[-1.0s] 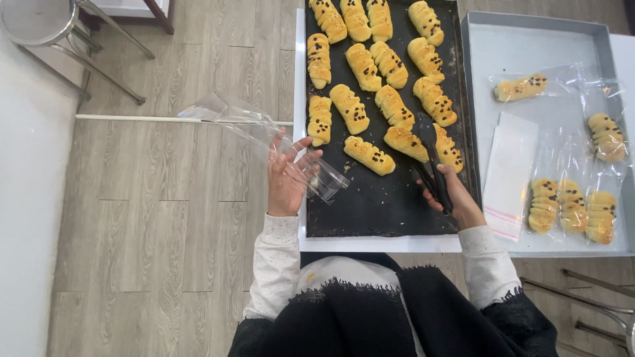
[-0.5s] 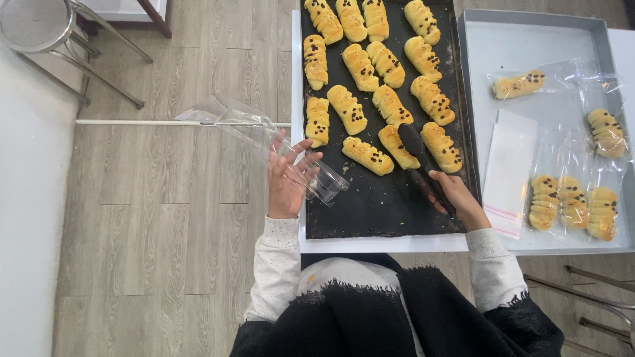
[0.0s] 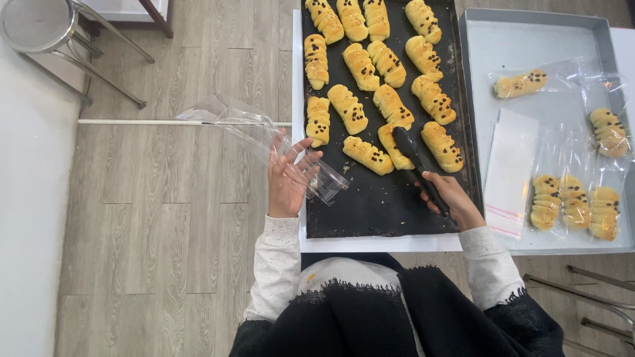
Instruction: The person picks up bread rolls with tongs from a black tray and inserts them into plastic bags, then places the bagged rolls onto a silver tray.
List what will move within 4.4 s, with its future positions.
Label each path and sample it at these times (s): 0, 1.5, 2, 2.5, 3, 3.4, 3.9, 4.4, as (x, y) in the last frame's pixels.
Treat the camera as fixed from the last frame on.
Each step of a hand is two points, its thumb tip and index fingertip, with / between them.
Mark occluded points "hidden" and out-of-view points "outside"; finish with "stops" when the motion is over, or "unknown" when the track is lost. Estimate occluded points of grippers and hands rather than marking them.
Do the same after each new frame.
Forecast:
clear plastic bag: (270, 149) (272, 143) (268, 140) (270, 139) (273, 136) (271, 140) (265, 157) (259, 161)
black tongs: (419, 171) (439, 172) (449, 164) (449, 170) (469, 162) (457, 141) (441, 143) (431, 137)
chocolate chip bread roll: (396, 148) (408, 151) (412, 148) (412, 148) (414, 146) stops
left hand: (281, 156)/(281, 132) (282, 149)/(285, 126) (279, 148)/(281, 125) (282, 148)/(283, 125) (289, 144)/(287, 122) (289, 150)/(281, 127) (287, 166)/(271, 143) (283, 170)/(267, 148)
right hand: (423, 172)/(420, 187) (443, 172)/(442, 188) (452, 160)/(455, 179) (453, 163)/(447, 185) (474, 159)/(477, 179) (474, 158)/(488, 147) (457, 161)/(481, 140) (447, 153)/(472, 136)

